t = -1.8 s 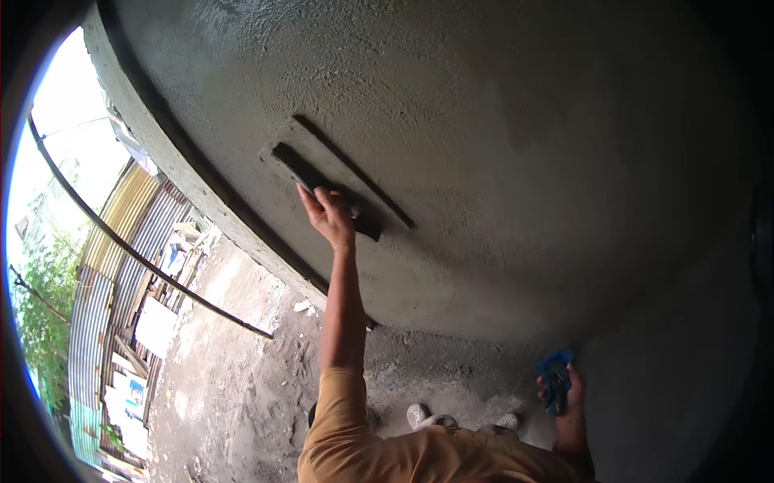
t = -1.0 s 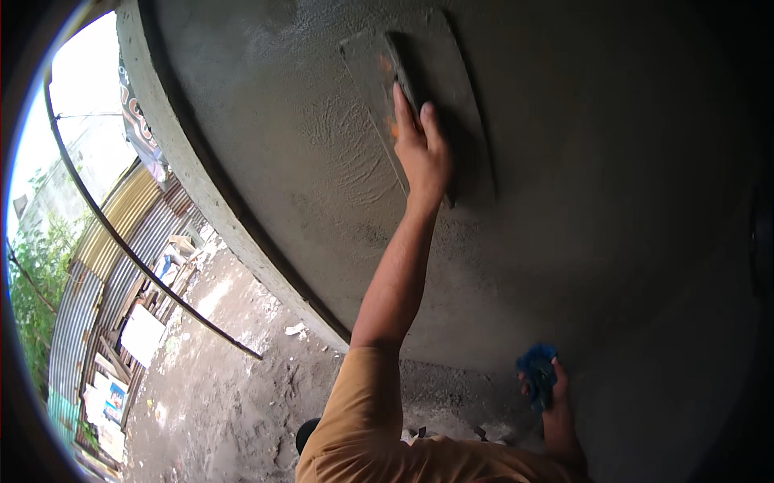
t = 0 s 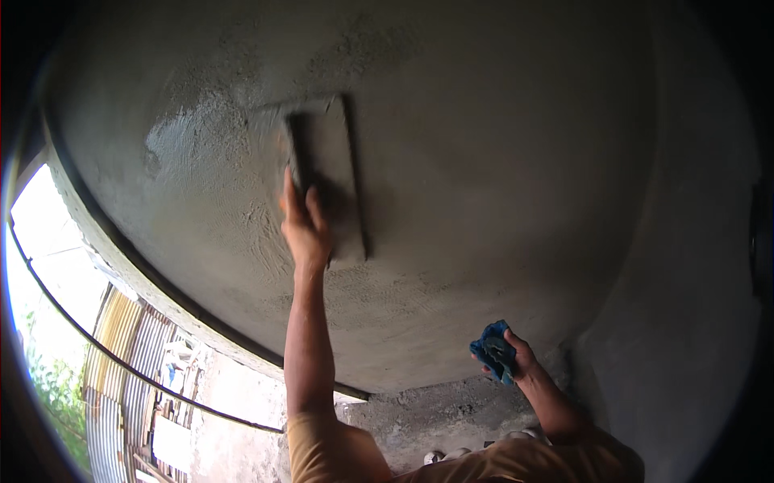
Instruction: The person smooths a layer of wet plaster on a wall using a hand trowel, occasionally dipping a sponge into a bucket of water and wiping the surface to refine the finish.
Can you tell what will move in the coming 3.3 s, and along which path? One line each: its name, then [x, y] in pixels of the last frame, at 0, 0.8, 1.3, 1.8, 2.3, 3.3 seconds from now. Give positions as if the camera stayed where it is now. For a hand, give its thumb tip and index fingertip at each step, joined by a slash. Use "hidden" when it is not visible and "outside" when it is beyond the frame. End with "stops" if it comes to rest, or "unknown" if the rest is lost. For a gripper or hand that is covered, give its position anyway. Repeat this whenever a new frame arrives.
rectangular plastering trowel: [310, 179] [236, 122] [284, 215] [371, 53] [220, 121] [227, 83]
blue-green sponge: [495, 353] [518, 367] [303, 46] [565, 321] [582, 336] [531, 335]
left hand: [312, 193]/[287, 169] [227, 107]/[212, 100] [291, 218]/[261, 206] [379, 8]/[357, 7] [191, 118]/[194, 122] [202, 60]/[193, 56]
right hand: [509, 330]/[489, 334] [529, 347]/[509, 347] [255, 53]/[283, 16] [565, 303]/[566, 307] [585, 310]/[586, 317] [533, 315]/[534, 320]

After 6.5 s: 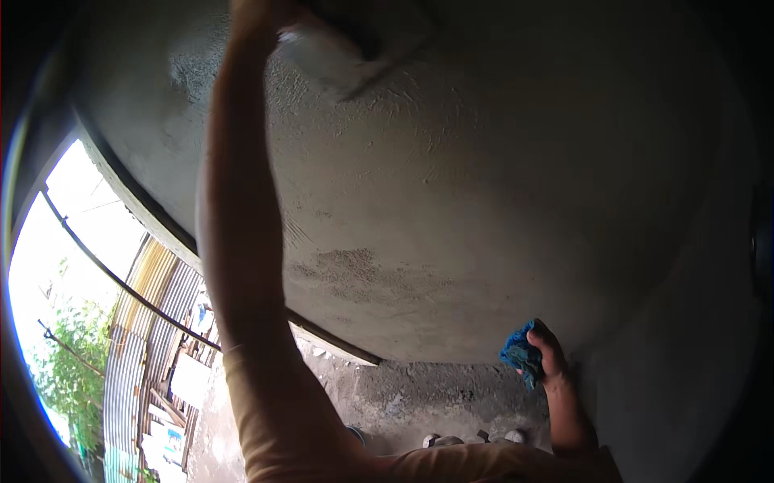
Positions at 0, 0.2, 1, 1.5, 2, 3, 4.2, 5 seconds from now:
rectangular plastering trowel: [351, 36] [284, 112] [278, 41] [357, 29] [353, 33] [280, 11] [424, 24] [342, 77]
blue-green sponge: [522, 353] [540, 365] [529, 359] [546, 369] [533, 366] [511, 349] [531, 355] [537, 343]
left hand: outside [268, 119]/[255, 107] [246, 28]/[233, 23] [341, 5]/outside outside outside outside [302, 67]/[273, 60]
right hand: [531, 332]/[529, 335] [549, 345]/[546, 348] [540, 339]/[534, 338] [560, 351]/[553, 349] [549, 343]/[538, 343] [519, 333]/[516, 336] [545, 333]/[536, 336] [548, 323]/[538, 314]

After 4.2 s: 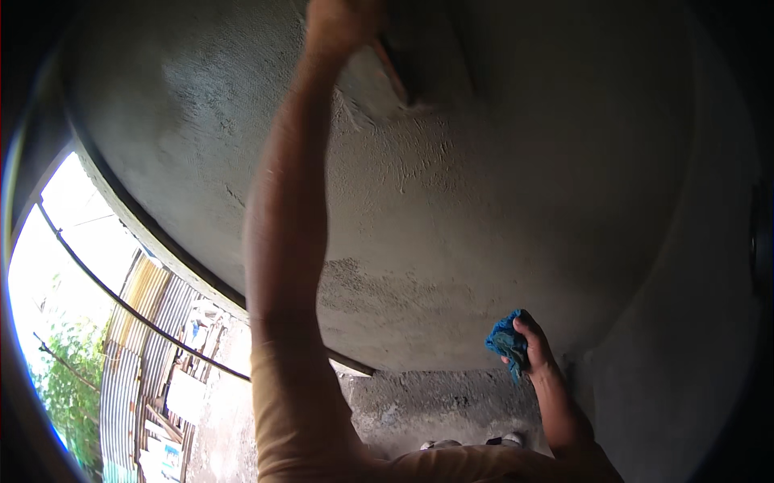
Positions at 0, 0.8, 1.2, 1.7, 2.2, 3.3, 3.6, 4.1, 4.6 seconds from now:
rectangular plastering trowel: [389, 48] [324, 97] [383, 142] [397, 147] [383, 18] [443, 47] [445, 117] [472, 40] [384, 45]
blue-green sponge: [509, 342] [509, 325] [370, 149] [399, 163] [361, 373] [396, 365] [394, 362] [401, 370] [402, 370]
left hand: outside [290, 89]/[266, 82] [351, 156]/[377, 132] [373, 170]/[375, 139] [345, 365]/[364, 357] [374, 357]/[401, 351] [371, 355]/[400, 350] [381, 359]/[410, 357] [382, 360]/[418, 357]
right hand: [520, 319]/[514, 324] [516, 304]/[509, 299] [372, 123]/[393, 101] [421, 201]/[439, 164] outside [450, 11]/[445, 32] [463, 98]/[459, 109] [477, 6]/[467, 24] outside/[378, 13]

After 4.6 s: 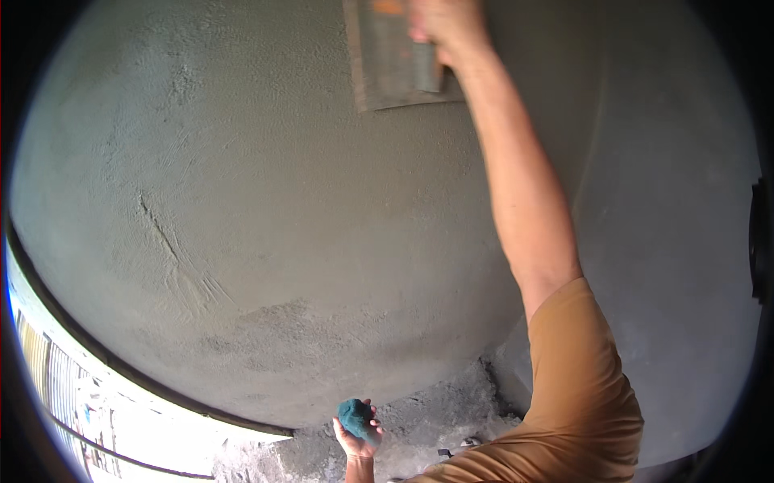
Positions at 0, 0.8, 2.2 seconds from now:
rectangular plastering trowel: [405, 34] [378, 23] [341, 76]
blue-green sponge: [357, 419] [341, 445] [347, 438]
left hand: [330, 416]/[367, 400] [313, 443]/[341, 427] [323, 438]/[348, 425]
right hand: outside/[415, 3] outside/[375, 4] [367, 25]/[356, 34]

